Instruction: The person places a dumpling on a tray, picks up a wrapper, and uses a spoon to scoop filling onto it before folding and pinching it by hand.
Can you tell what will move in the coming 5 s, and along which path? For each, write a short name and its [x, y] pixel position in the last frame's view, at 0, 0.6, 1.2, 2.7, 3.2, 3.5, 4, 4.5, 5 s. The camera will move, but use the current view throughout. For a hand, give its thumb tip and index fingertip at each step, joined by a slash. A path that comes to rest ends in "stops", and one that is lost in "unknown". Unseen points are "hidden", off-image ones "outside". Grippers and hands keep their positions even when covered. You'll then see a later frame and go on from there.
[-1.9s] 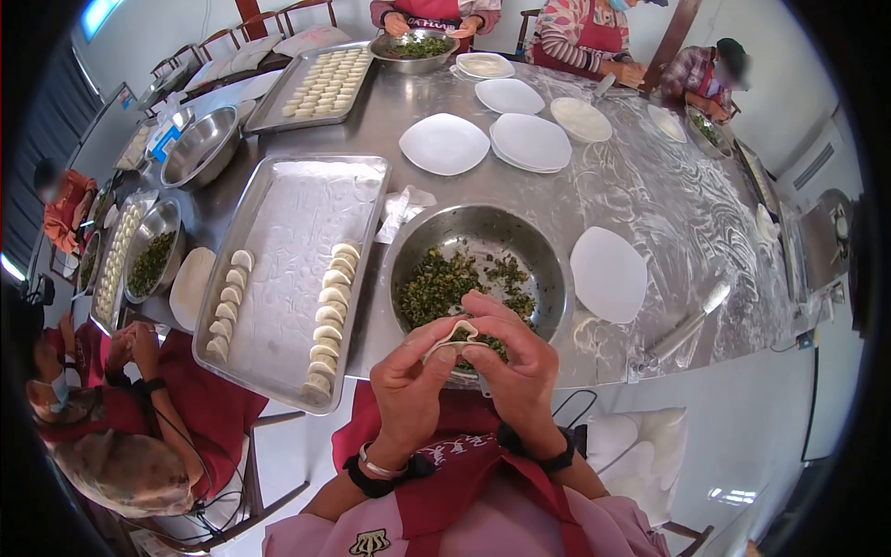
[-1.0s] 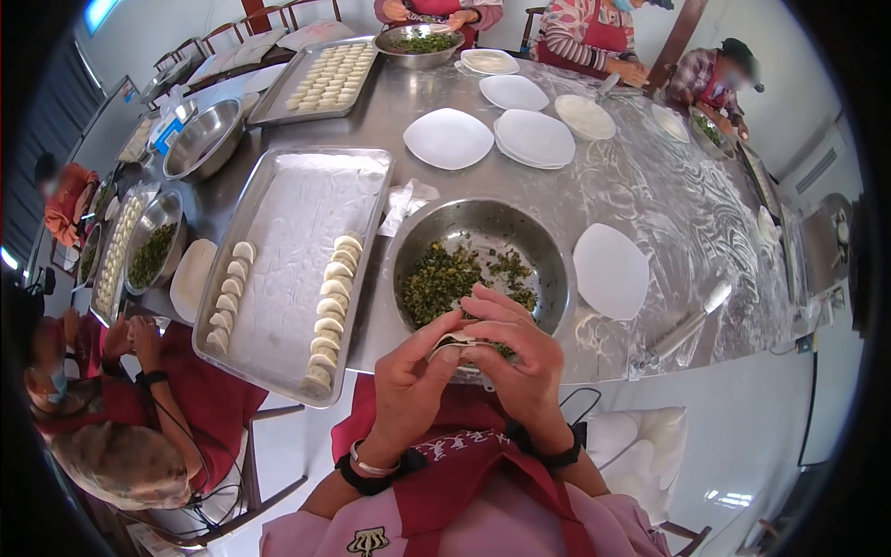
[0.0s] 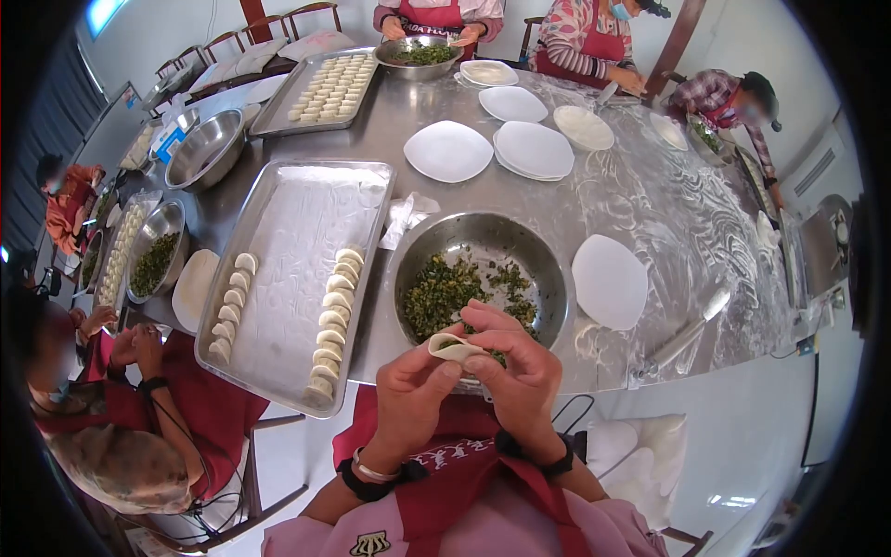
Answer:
white crescent dumpling: [455, 348] [461, 351] [454, 362] [479, 374] [463, 376] [456, 365] [457, 351] [455, 341] [458, 351]
left hand: [457, 365]/[457, 326] [459, 365]/[461, 325] [466, 376]/[462, 325] [474, 387]/[475, 344] [469, 387]/[472, 349] [461, 378]/[461, 340] [431, 352]/[457, 321] [442, 357]/[455, 311] [435, 362]/[463, 316]
right hand: [470, 357]/[470, 339] [466, 358]/[471, 316] [460, 368]/[460, 346] [457, 386]/[451, 365] [451, 388]/[446, 360] [444, 378]/[440, 347] [443, 364]/[446, 316] [462, 356]/[474, 319] [468, 350]/[475, 330]

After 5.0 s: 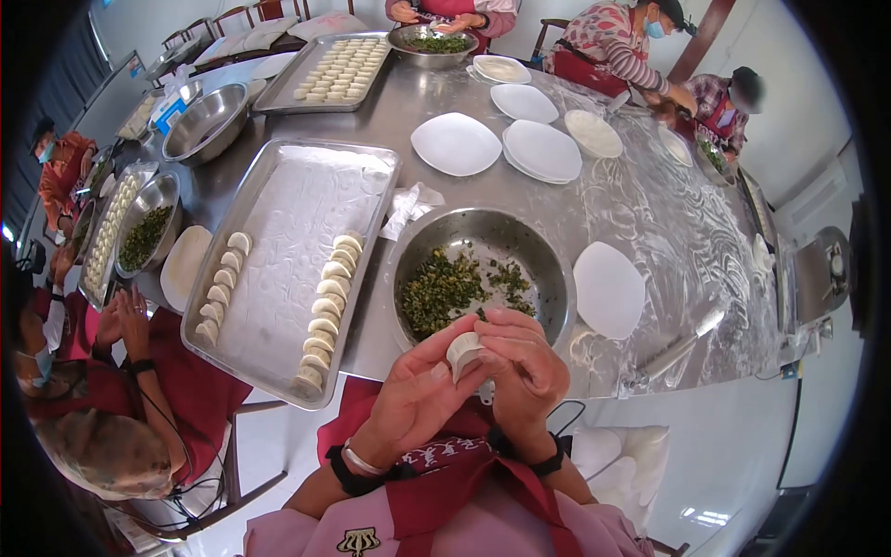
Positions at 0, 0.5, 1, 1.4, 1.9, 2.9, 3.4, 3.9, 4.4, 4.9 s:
white crescent dumpling: [465, 354] [465, 359] [459, 375] [460, 364] [461, 359] [451, 367] [446, 371] [452, 361] [456, 354] [330, 216]
left hand: [442, 365]/[470, 317] [436, 357]/[479, 324] [437, 352]/[480, 341] [437, 353]/[478, 334] [430, 350]/[469, 335] [426, 349]/[475, 356] [424, 348]/[462, 344] [421, 335]/[465, 329] [450, 358]/[462, 327] [335, 229]/[344, 202]
right hand: [474, 353]/[484, 334] [472, 359]/[477, 344] [464, 380]/[463, 361] [466, 367]/[466, 353] [461, 361]/[460, 351] [445, 385]/[439, 364] [445, 375]/[443, 341] [444, 381]/[458, 321] [573, 355]/[565, 332] [562, 358]/[559, 348]

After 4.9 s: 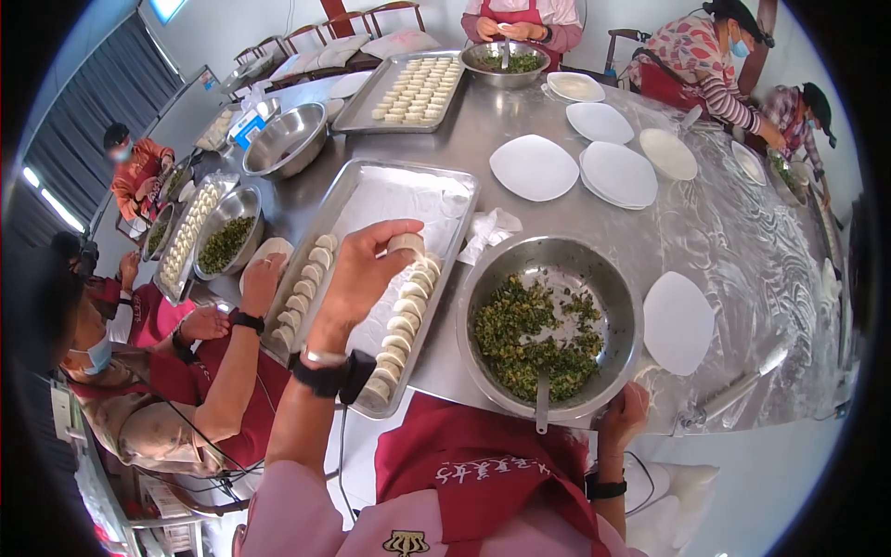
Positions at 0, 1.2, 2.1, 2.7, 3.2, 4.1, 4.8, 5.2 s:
white crescent dumpling: [406, 245] [442, 248] [433, 251] stops
small stack of dumpling wrappers: hidden hidden hidden hidden hidden [270, 245] [466, 398] [477, 361]
steel bowl of green filling: [548, 326] [548, 326] [548, 326] [548, 326] [548, 326] [548, 326] [574, 341] [594, 362]
left hand: [411, 258]/[420, 232] [435, 246]/[446, 240] [266, 260]/[264, 258] [266, 270]/[258, 275] [264, 256]/[262, 256] [269, 247]/[267, 242] [469, 404]/[467, 388] [471, 361]/[463, 346]
right hand: [623, 392]/[622, 381] [610, 387]/[615, 380] [601, 389]/[614, 378] [610, 383]/[620, 376] [623, 392]/[625, 387] [624, 394]/[625, 389] [626, 391]/[633, 382] [650, 409]/[649, 409]

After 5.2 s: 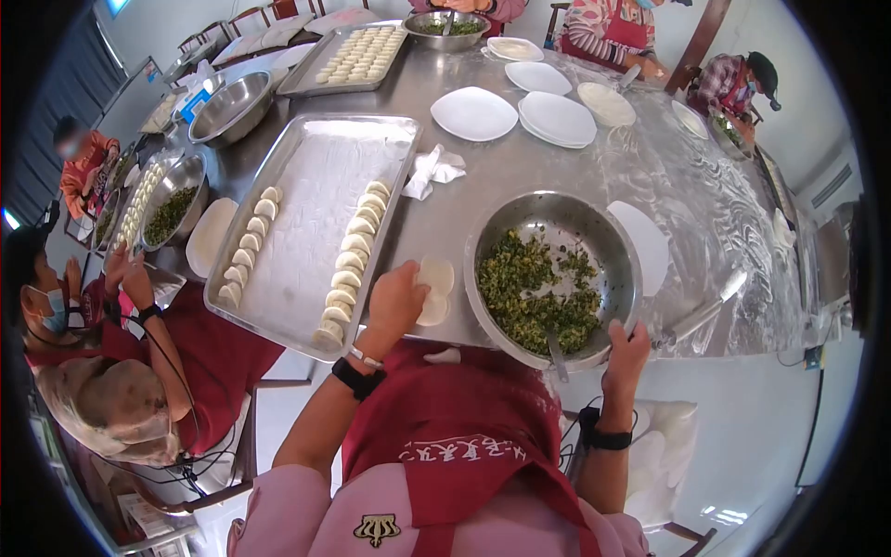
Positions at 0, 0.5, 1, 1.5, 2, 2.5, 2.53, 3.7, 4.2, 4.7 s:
single round dumpling wrapper: [443, 356] [443, 356] [446, 362] [449, 367] [452, 358] [470, 334] [471, 332] [497, 313] [487, 291] [482, 289]
flat metal filling spoon: [557, 356] [557, 356] [557, 356] [557, 356] [557, 356] [557, 356] [557, 356] [592, 309] [561, 297] [558, 287]
left hand: [426, 288]/[416, 273] [416, 340]/[423, 323] [409, 378]/[415, 372] [410, 362]/[418, 355] [421, 343]/[461, 357] [447, 343]/[469, 342] [448, 342]/[469, 342] [454, 336]/[467, 324] [454, 306]/[473, 295] [451, 293]/[469, 277]
right hand: [619, 324]/[618, 324] [487, 380]/[482, 366] [453, 343]/[454, 334] [473, 374]/[466, 366] [490, 377]/[472, 364] [523, 394]/[513, 373] [530, 396]/[521, 376] [615, 297]/[610, 297] [581, 286]/[573, 287] [598, 285]/[589, 281]

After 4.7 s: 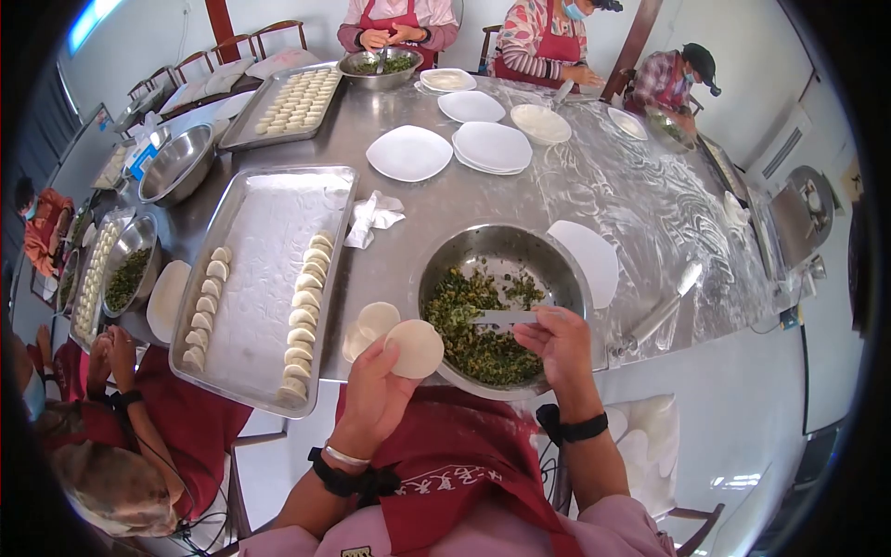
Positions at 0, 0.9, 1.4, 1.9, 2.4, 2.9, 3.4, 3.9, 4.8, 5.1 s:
single round dumpling wrapper: [414, 350] [423, 337] [415, 340] [434, 333] [446, 327] [453, 340] [458, 344] [463, 347] [465, 350] [467, 356]
flat metal filling spoon: [507, 317] [533, 311] [508, 316] [523, 307] [484, 345] [525, 326] [507, 339] [512, 341] [512, 356] [512, 350]
left hand: [398, 342]/[415, 323] [401, 325]/[418, 312] [394, 331]/[413, 315] [413, 323]/[435, 308] [416, 307]/[449, 300] [424, 319]/[457, 313] [431, 320]/[461, 316] [432, 321]/[466, 318] [433, 321]/[472, 324] [437, 327]/[479, 332]
right hand: [544, 311]/[535, 308] [567, 308]/[559, 307] [533, 306]/[524, 305] [560, 306]/[548, 301] [515, 371]/[512, 357] [579, 331]/[565, 324] [553, 348]/[544, 341] [557, 349]/[548, 342] [568, 342]/[553, 341] [559, 335]/[545, 336]

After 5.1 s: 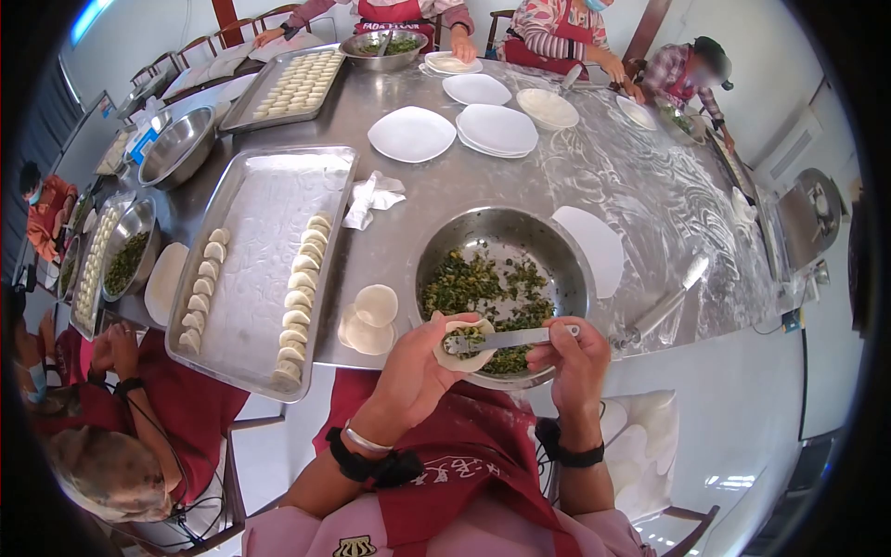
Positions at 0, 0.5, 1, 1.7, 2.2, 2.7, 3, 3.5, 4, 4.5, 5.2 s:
single round dumpling wrapper: [464, 343] [464, 343] [464, 338] [474, 360] [472, 364] [477, 360] [472, 352] [480, 336] [487, 345] [484, 352] [480, 364]
left hand: [433, 311]/[476, 318] [430, 313]/[473, 318] [446, 322]/[472, 312] [457, 342]/[484, 330] [459, 346]/[487, 335] [482, 365]/[497, 342] [481, 356]/[487, 323] [460, 344]/[467, 315] [476, 357]/[482, 328] [472, 359]/[481, 330] [471, 372]/[478, 334]
right hand: [560, 324]/[546, 324] [558, 326]/[545, 326] [533, 380]/[530, 363] [486, 384]/[490, 373] [483, 389]/[491, 373] [489, 359]/[494, 350] [486, 350]/[492, 331] [488, 356]/[499, 330] [494, 352]/[502, 336] [483, 362]/[493, 341] [480, 373]/[483, 347]

